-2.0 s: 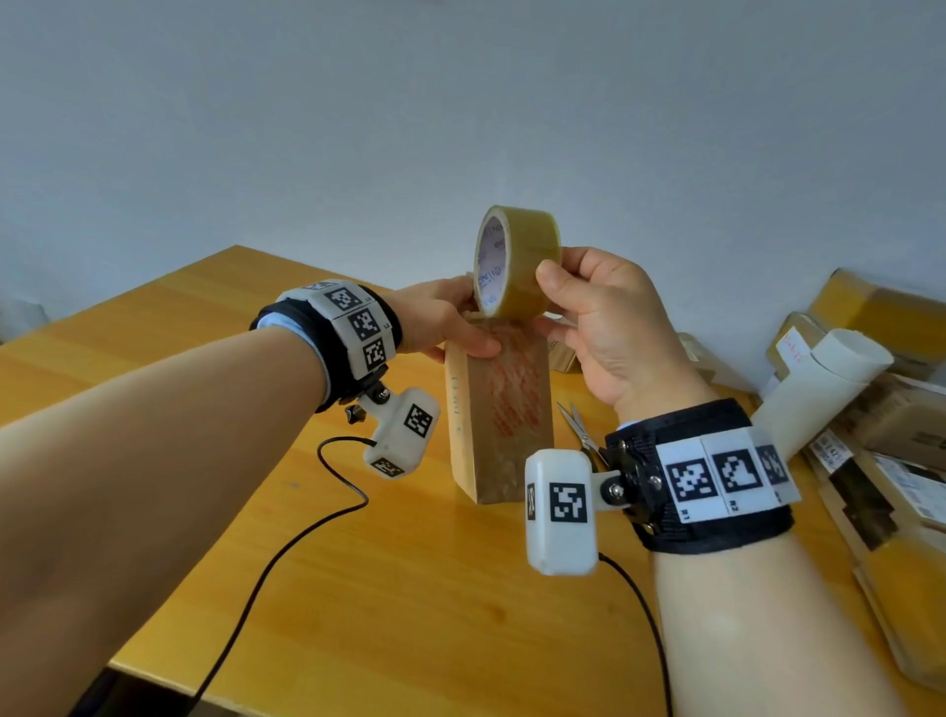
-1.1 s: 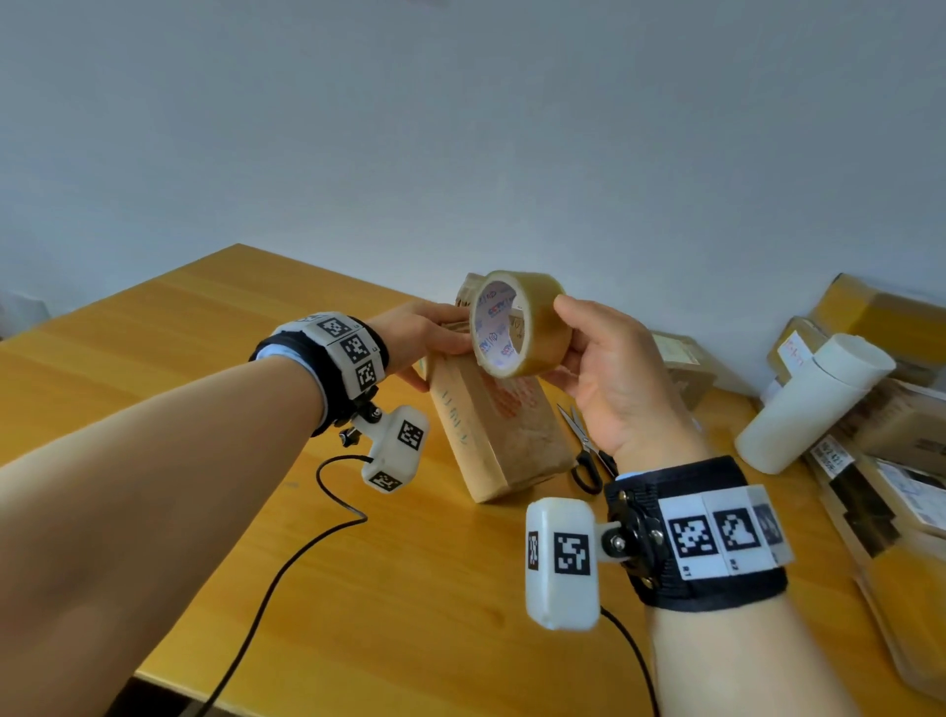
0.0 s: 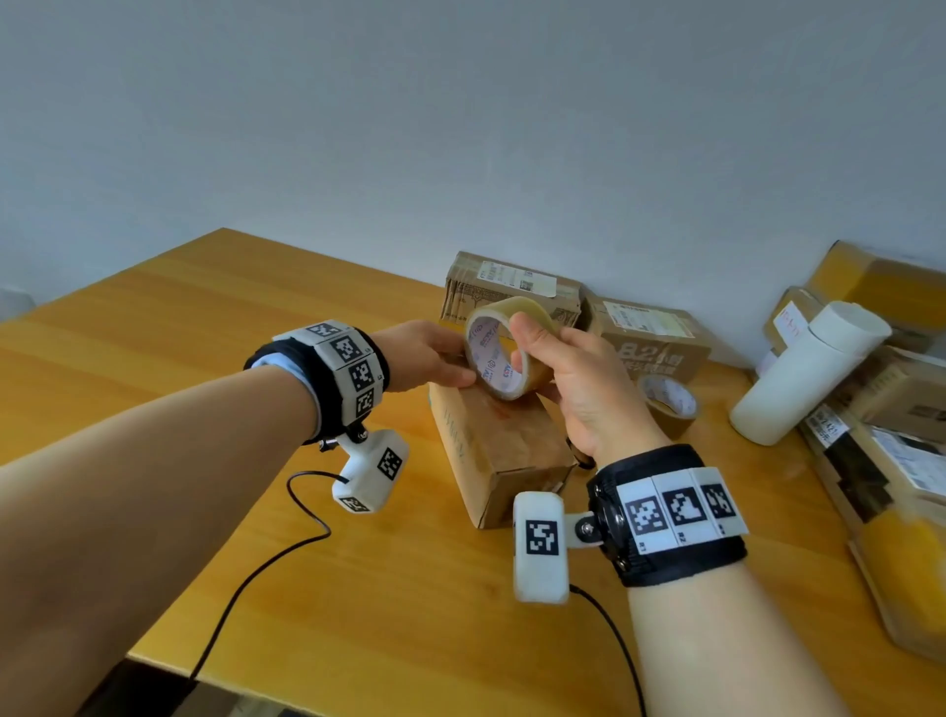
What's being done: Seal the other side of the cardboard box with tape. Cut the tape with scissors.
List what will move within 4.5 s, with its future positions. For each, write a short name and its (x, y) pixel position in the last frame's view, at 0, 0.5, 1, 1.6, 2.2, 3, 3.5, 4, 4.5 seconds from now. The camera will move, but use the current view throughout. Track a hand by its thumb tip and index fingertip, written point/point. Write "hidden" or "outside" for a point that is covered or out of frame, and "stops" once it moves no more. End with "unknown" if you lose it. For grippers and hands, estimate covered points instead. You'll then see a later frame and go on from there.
cardboard box with red print: (500, 441) (493, 445) (481, 426) (466, 425) (474, 423) (497, 412) (499, 410) (486, 400) (493, 402)
yellowish clear tape roll: (510, 347) (508, 342) (492, 323) (486, 326) (519, 319) (516, 324) (509, 323) (501, 319) (486, 315)
black-handled scissors: (579, 454) hidden hidden hidden hidden (580, 425) (576, 370) (576, 376) (574, 397)
left hand: (475, 375)/(490, 365) (488, 378)/(478, 375) (463, 361)/(435, 395) (470, 393)/(470, 340) (504, 382)/(480, 346) (493, 378)/(510, 338) (499, 376)/(524, 354) (492, 372)/(494, 340) (490, 359)/(497, 338)
right hand: (518, 313)/(511, 339) (510, 350)/(543, 328) (498, 367)/(502, 342) (445, 334)/(460, 336) (484, 335)/(489, 343) (583, 444)/(600, 444) (580, 386)/(581, 355) (561, 398)/(569, 368) (557, 450)/(563, 400)

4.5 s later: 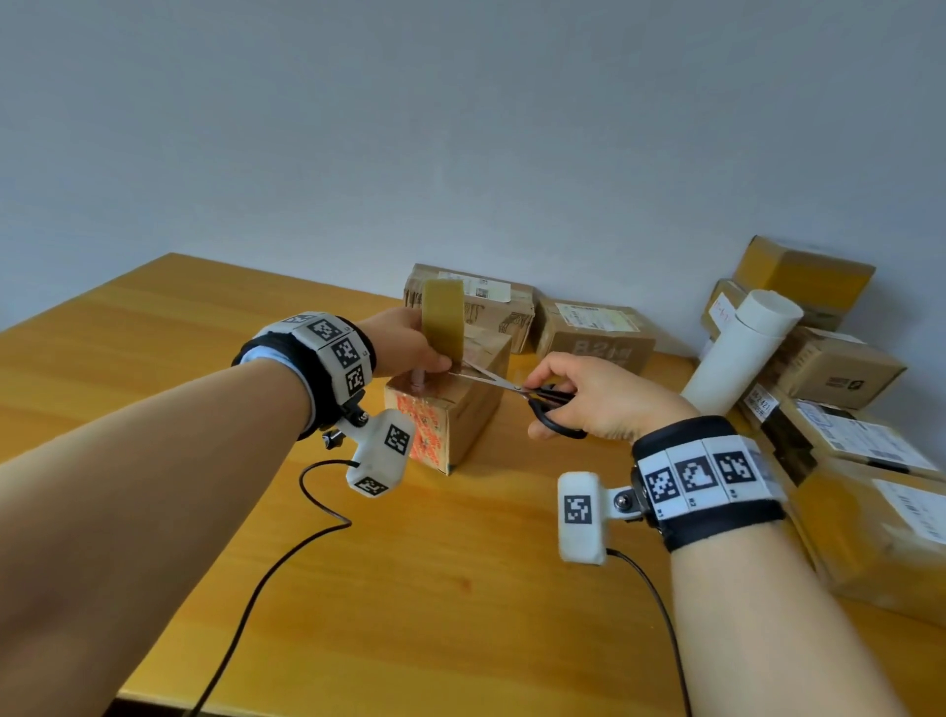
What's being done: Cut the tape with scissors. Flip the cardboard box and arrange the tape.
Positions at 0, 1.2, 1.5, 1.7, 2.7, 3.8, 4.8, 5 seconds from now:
cardboard box with red print: (449, 402) (472, 394) stops
yellowish clear tape roll: (442, 322) (471, 315) (485, 318) (480, 316) (470, 291) (471, 303) (485, 334) (479, 312)
black-handled scissors: (528, 393) (571, 393) (534, 395) (530, 394) (532, 394) (533, 457) stops
left hand: (449, 364)/(454, 344) (483, 342)/(487, 324) (493, 349)/(494, 323) (490, 348)/(488, 317) (486, 304)/(480, 292) (491, 308)/(490, 309) (499, 371)/(489, 361) (493, 366)/(482, 357)
right hand: (517, 444)/(520, 397) (560, 435)/(560, 395) (515, 435)/(524, 395) (522, 425)/(524, 395) (527, 423)/(526, 391) (506, 375)/(503, 366) (518, 306)/(520, 324) (504, 311)/(506, 329)

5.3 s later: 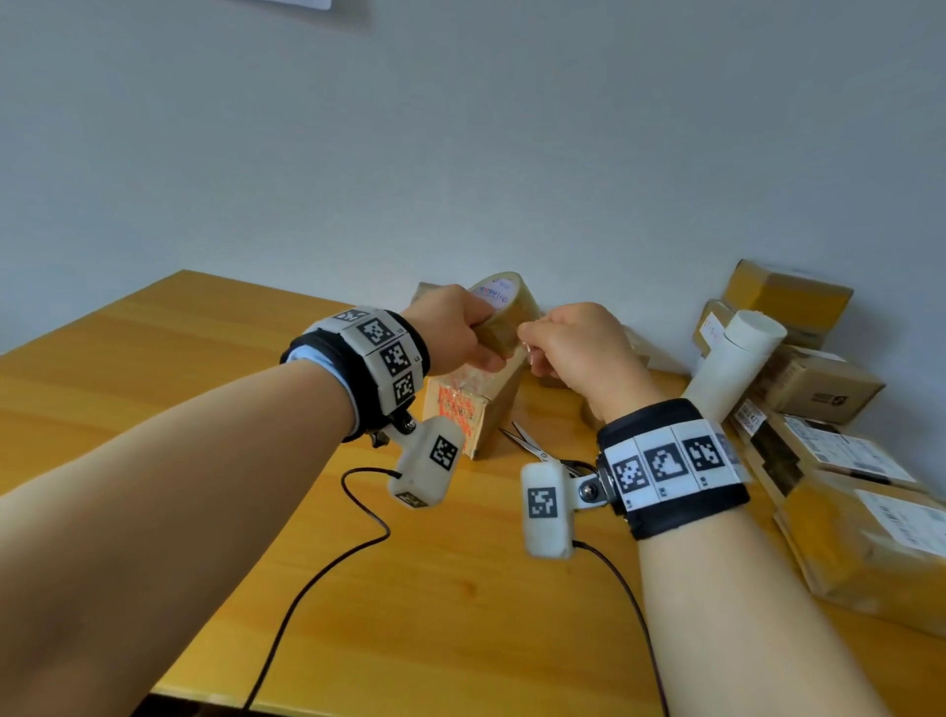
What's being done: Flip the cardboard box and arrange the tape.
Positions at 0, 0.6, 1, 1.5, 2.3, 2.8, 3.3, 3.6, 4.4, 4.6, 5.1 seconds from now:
cardboard box with red print: (475, 401) (475, 401) (480, 383) (460, 407) (452, 411) (452, 407) (441, 415) (441, 416) (440, 423) stops
yellowish clear tape roll: (501, 312) (565, 337) (562, 451) (582, 436) (582, 436) hidden hidden hidden hidden hidden hidden
left hand: (505, 366)/(494, 353) (528, 358)/(515, 308) (506, 419)/(434, 325) (445, 441)/(419, 309) (431, 442)/(415, 331) (407, 442)/(422, 341) (443, 452)/(443, 345) (441, 451)/(442, 344) (442, 453)/(439, 343) (440, 454)/(439, 345) (432, 453)/(436, 329)
right hand: (525, 332)/(533, 364) (571, 317)/(567, 331) (551, 408)/(575, 408) (452, 337)/(466, 343) (439, 358)/(450, 342) (483, 344)/(503, 376) (465, 345)/(475, 374) (472, 336)/(477, 381) (430, 370)/(468, 405) (441, 380)/(463, 409) (456, 374)/(463, 402)

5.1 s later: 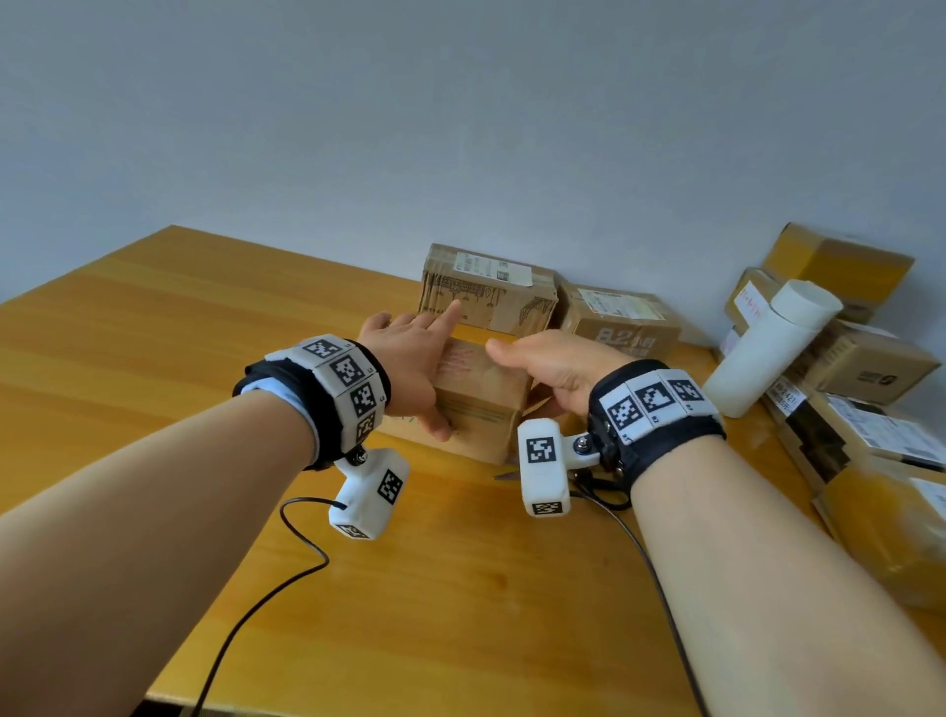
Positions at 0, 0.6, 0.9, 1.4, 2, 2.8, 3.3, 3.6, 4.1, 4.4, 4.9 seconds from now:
cardboard box with red print: (464, 402) (454, 302) (460, 305) (471, 322) (488, 332) (497, 345) (483, 348) (493, 337) (474, 418) (457, 419) (457, 424)
left hand: (456, 434)/(458, 296) (475, 364)/(415, 207) (477, 368)/(439, 216) (483, 377)/(451, 230) (487, 391)/(472, 286) (532, 397)/(496, 285) (487, 388)/(459, 296) (484, 371)/(499, 245) (453, 439)/(444, 336) (436, 441)/(412, 325) (433, 441)/(390, 294)
right hand: (482, 347)/(488, 377) (482, 255)/(483, 246) (473, 292)/(493, 251) (471, 294)/(504, 272) (512, 230)/(541, 292) (534, 218)/(529, 301) (510, 225)/(523, 305) (545, 213)/(532, 298) (441, 302)/(452, 366) (417, 324)/(444, 331) (419, 376)/(401, 332)

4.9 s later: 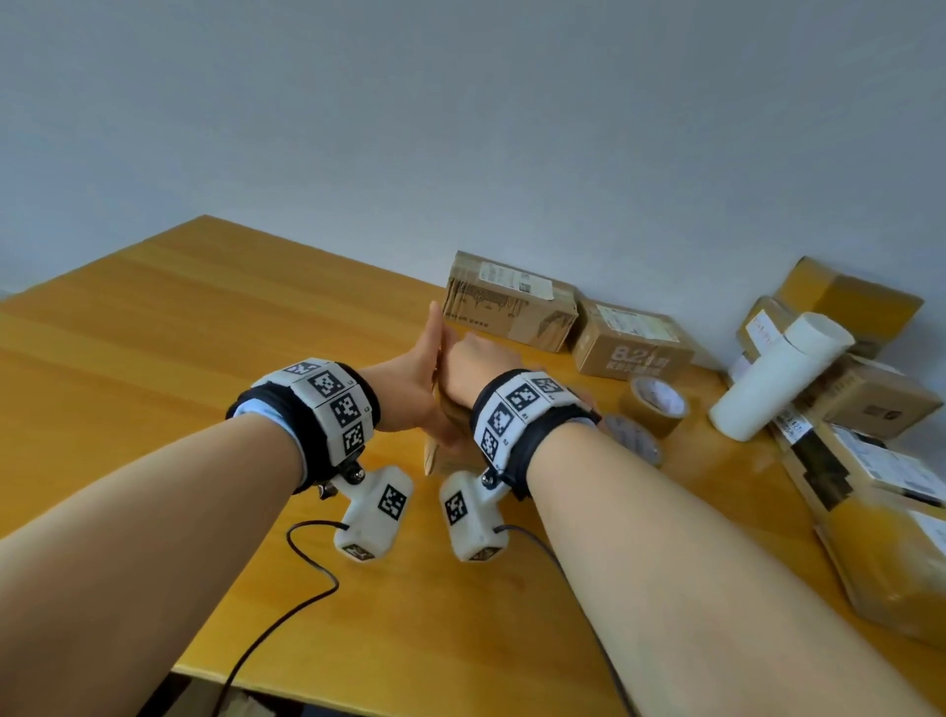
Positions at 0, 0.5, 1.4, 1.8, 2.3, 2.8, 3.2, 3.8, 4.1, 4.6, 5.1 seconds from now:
cardboard box with red print: (480, 429) (491, 423) (531, 415) (529, 405) (500, 400) (494, 397) (493, 377) (502, 312) (497, 325) (494, 341) (428, 346)
left hand: (460, 444)/(426, 299) (473, 449)/(477, 302) (546, 457)/(533, 365) (548, 430)/(535, 309) (497, 432)/(489, 324) (488, 432)/(487, 327) (494, 424)/(496, 330) (519, 347)/(514, 268) (516, 379)/(540, 244) (468, 331)/(449, 338) (385, 312)/(371, 332)
right hand: (445, 379)/(430, 336) (483, 349)/(484, 340) (582, 311)/(539, 361) (544, 250)/(519, 301) (487, 262)/(492, 302) (542, 260)/(507, 312) (601, 261)/(525, 317) (614, 215)/(551, 273) (519, 283)/(517, 323) (529, 390)/(565, 293) (470, 348)/(491, 336)

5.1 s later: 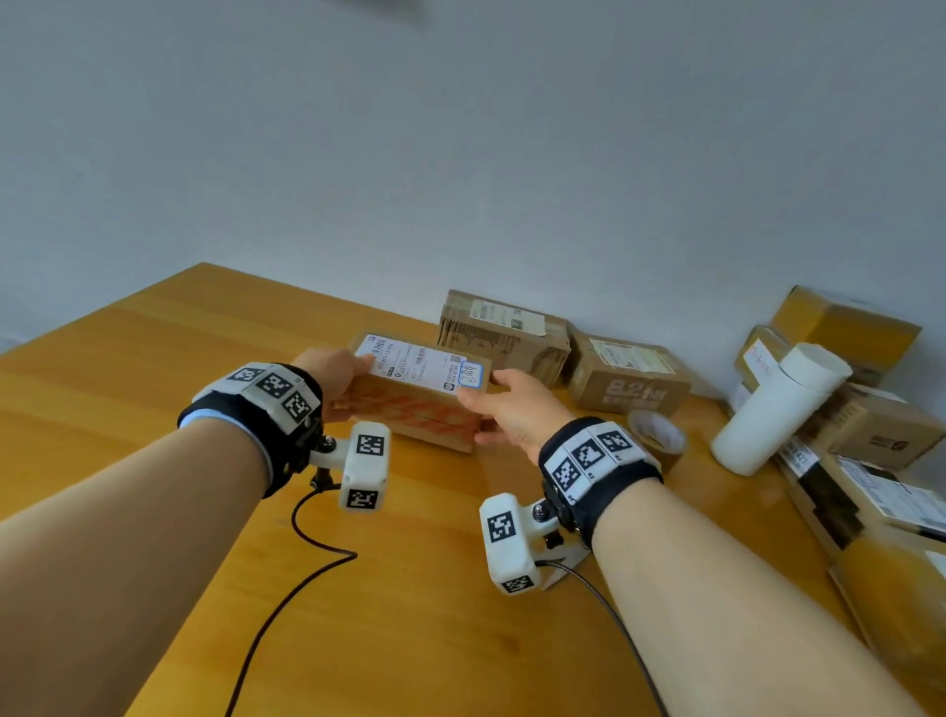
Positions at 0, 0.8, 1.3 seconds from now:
cardboard box with red print: (417, 390) (367, 309) (393, 300)
left hand: (373, 358)/(360, 378) (342, 309)/(349, 313) (374, 305)/(377, 301)
right hand: (458, 392)/(481, 377) (401, 335)/(414, 314) (420, 326)/(428, 306)

